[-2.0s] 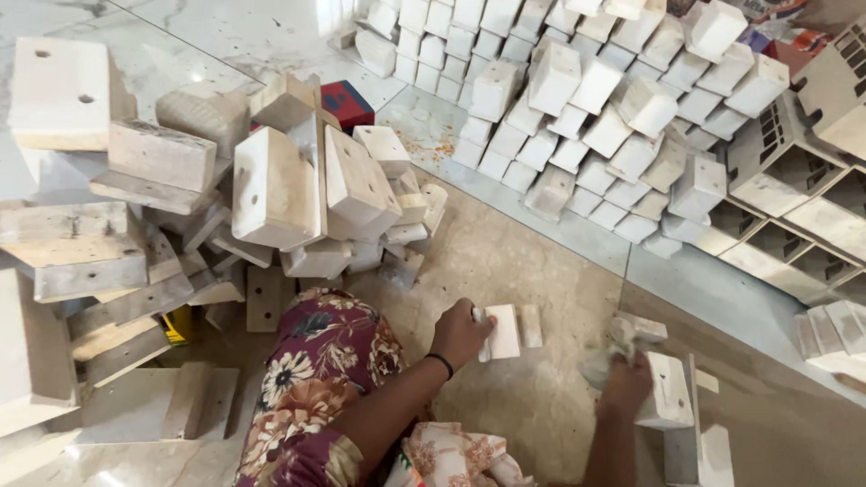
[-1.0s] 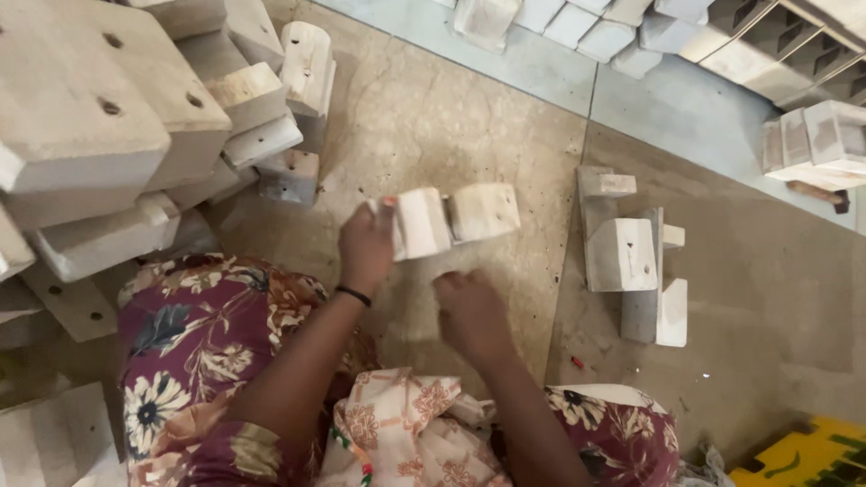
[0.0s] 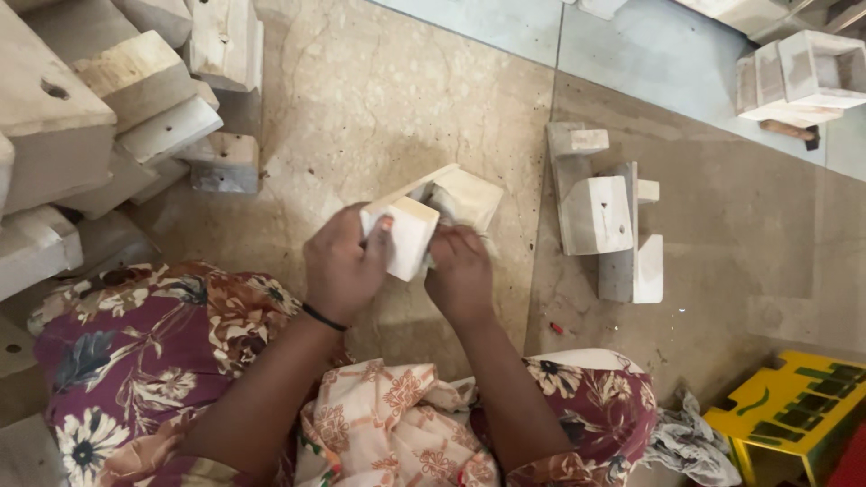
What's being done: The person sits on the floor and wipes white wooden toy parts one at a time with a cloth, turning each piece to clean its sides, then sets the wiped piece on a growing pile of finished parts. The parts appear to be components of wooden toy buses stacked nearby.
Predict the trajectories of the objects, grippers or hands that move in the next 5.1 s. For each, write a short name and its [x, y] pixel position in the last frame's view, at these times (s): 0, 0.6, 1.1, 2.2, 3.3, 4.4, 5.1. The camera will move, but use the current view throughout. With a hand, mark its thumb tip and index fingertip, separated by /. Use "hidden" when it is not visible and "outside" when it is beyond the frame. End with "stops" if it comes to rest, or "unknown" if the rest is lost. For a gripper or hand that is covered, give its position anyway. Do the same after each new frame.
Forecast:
white wooden toy part with two blocks: [430, 216] [425, 214] [401, 212] [388, 202] [413, 229] [398, 249] [301, 162]
small pale cloth with green spot: [460, 230] [451, 277] [452, 214] [435, 221] [496, 231] [411, 229] [366, 267]
left hand: [389, 222]/[377, 210] [374, 211]/[360, 201] [349, 194]/[330, 208] [318, 198]/[317, 193] [361, 202]/[363, 188] [406, 231]/[360, 195] [278, 168]/[221, 185]
right hand: [441, 261]/[431, 237] [460, 293]/[458, 264] [484, 239]/[478, 211] [453, 246]/[446, 222] [502, 220]/[498, 209] [434, 243]/[440, 222] [393, 293]/[379, 267]

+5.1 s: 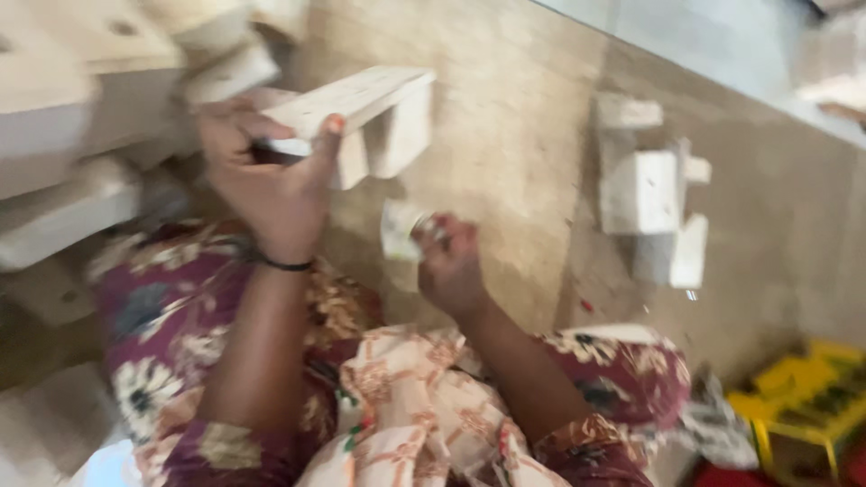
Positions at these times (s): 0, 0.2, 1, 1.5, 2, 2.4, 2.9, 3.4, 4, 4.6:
white wooden toy part with two blocks: [355, 119] [362, 139] [371, 151] [346, 118] [296, 128] [267, 116] [283, 111] [371, 131] [297, 102] [362, 134]
small pale cloth with green spot: [403, 233] [572, 203] [668, 418] hidden hidden hidden hidden hidden hidden hidden
crumpled grey rag: [710, 426] [710, 426] [706, 393] [636, 222] [548, 156] [491, 114] [529, 95] [527, 145] [471, 61] [502, 202]
left hand: [331, 124]/[275, 138] [356, 159]/[298, 130] [381, 172]/[331, 121] [367, 159]/[267, 136] [347, 189]/[238, 162] [343, 178]/[232, 157] [345, 182]/[235, 160] [402, 178]/[340, 152] [349, 179]/[229, 154] [391, 187]/[323, 159]
right hand: [429, 261]/[417, 234] [608, 243]/[630, 203] [691, 379]/[731, 412] [622, 250]/[653, 212] [397, 237]/[371, 203] [490, 157]/[485, 124] [528, 97]/[535, 63] [536, 179]/[529, 140] [472, 90]/[474, 58] [523, 231]/[496, 204]

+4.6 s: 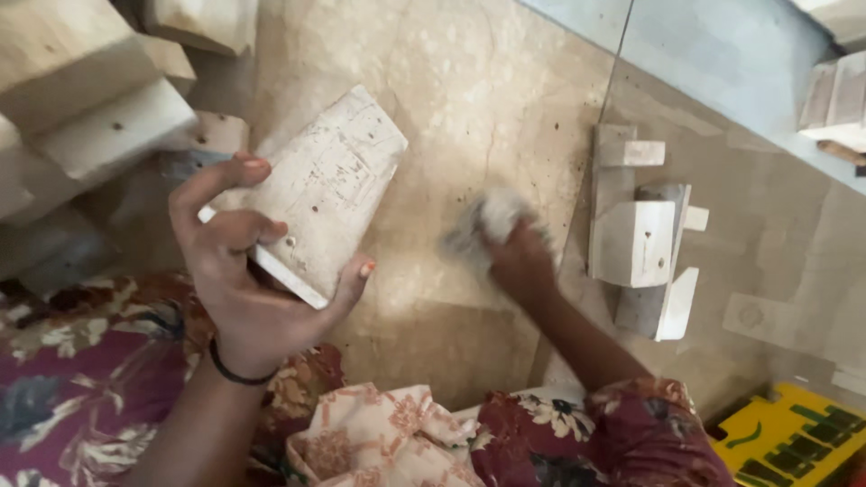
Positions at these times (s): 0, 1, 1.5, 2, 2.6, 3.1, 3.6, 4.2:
white wooden toy part with two blocks: [318, 189] [437, 194] [413, 212] [411, 220] [414, 217] [421, 222] [383, 212] [435, 286]
small pale cloth with green spot: hidden hidden hidden [622, 270] hidden hidden [720, 320] [453, 278]
crumpled grey rag: [487, 226] [448, 86] [487, 187] [663, 225] [554, 277] [540, 361] [638, 256] [638, 256]
left hand: [354, 253]/[263, 225] [385, 285]/[343, 256] [390, 278]/[353, 247] [399, 285]/[367, 249] [356, 254]/[304, 193] [375, 237]/[334, 195] [354, 234]/[267, 175] [404, 307]/[416, 212]
right hand: [507, 258]/[480, 227] [456, 121]/[463, 77] [509, 208]/[542, 175] [633, 244]/[662, 226] [562, 309]/[555, 261] [540, 378]/[528, 356] [740, 295]/[771, 256] [498, 297]/[490, 261]

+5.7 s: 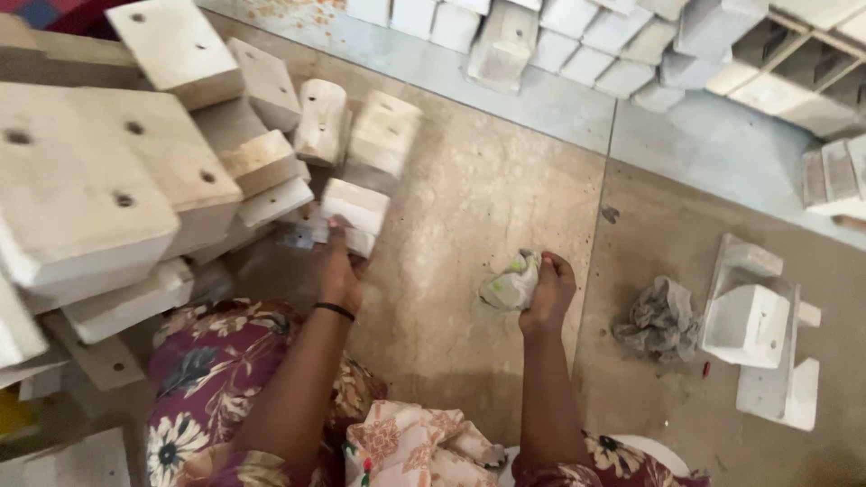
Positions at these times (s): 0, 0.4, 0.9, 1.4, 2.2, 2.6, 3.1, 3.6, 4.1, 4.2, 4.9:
white wooden toy part with two blocks: [368, 169] [380, 186] stops
small pale cloth with green spot: [511, 283] [484, 285] [503, 274] hidden hidden hidden hidden hidden hidden hidden [517, 303]
white wooden toy part with flat base: [781, 368] [781, 368] [781, 368] [783, 365] [742, 436] [759, 410] [747, 344] [729, 427] [442, 407] [451, 367] [466, 320]
left hand: [337, 214]/[342, 220] [405, 271]/[409, 264] [444, 302]/[451, 289] [422, 283]/[413, 258] [430, 313]/[428, 290] [481, 383]/[496, 344] outside/[478, 485] outside [347, 298]/[389, 210] [369, 310]/[411, 234] [452, 295]/[414, 248]
right hand: [546, 258]/[543, 251] [515, 259]/[514, 255] [502, 263]/[519, 248] [763, 379]/[804, 360] [732, 426]/[751, 421] [771, 415]/[791, 389] [731, 321]/[777, 292] [685, 305]/[746, 277] [503, 307]/[508, 282] [493, 308]/[494, 284] [516, 281]/[524, 267]

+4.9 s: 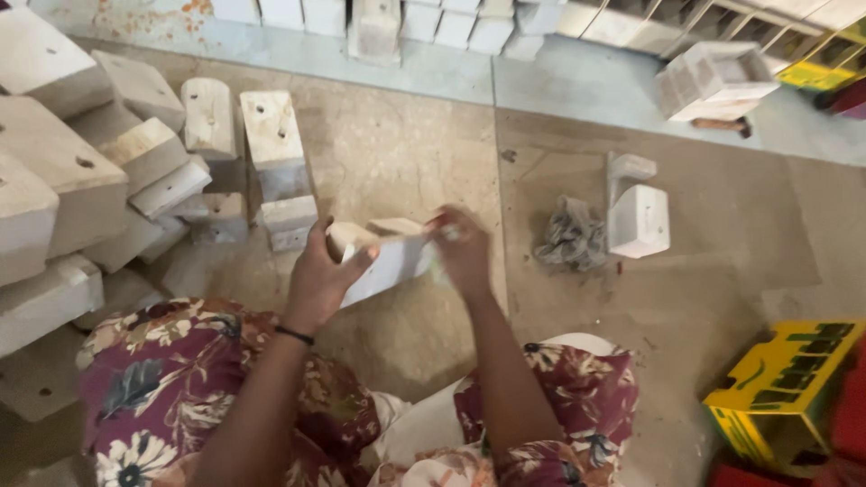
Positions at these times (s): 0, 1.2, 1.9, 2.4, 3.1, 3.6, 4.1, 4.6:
small pale cloth with green spot: [441, 250] [410, 232] [452, 240] [366, 258] [356, 262] [385, 251] [441, 247] [451, 249]
white wooden toy part with flat base: [382, 260] [382, 255] [382, 278] [395, 257] [395, 262] [388, 261] stops
left hand: [374, 252]/[332, 222] [356, 218]/[356, 222] [359, 237]/[343, 229] [344, 237]/[352, 235] [335, 247]/[344, 248] [331, 243]/[340, 244] stops
right hand: [435, 231]/[439, 216] [401, 242]/[419, 217] [442, 238]/[476, 225] [380, 273]/[379, 248] [366, 283]/[368, 252] [390, 267]/[399, 241] [438, 248]/[452, 230] [449, 246]/[459, 229]

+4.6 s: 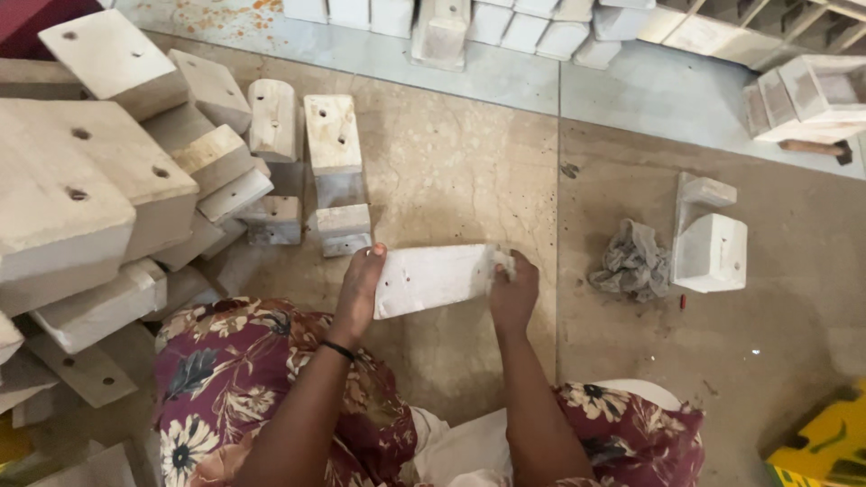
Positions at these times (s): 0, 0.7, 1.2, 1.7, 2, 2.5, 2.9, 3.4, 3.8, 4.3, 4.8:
small pale cloth with green spot: [499, 264] [459, 271] [488, 272] [441, 266] [469, 262] [500, 252] [496, 260] [442, 256] [481, 245] [506, 247] [505, 251]
left hand: [377, 248]/[387, 255] [379, 255]/[387, 256] [367, 246]/[379, 253] [372, 243]/[385, 260] [393, 253]/[397, 255] [410, 264]/[406, 254] [386, 248]/[394, 253] [384, 245]/[394, 259] [390, 241]/[398, 256] [397, 236]/[403, 254] [389, 236]/[405, 263]
right hand: [497, 261]/[509, 244] [460, 287]/[462, 260] [481, 278]/[483, 254] [440, 288]/[437, 260] [470, 274]/[477, 245] [495, 261]/[513, 237] [486, 253]/[502, 237] [440, 270]/[452, 243] [476, 256]/[495, 234] [501, 255]/[512, 232] [497, 247]/[510, 228]

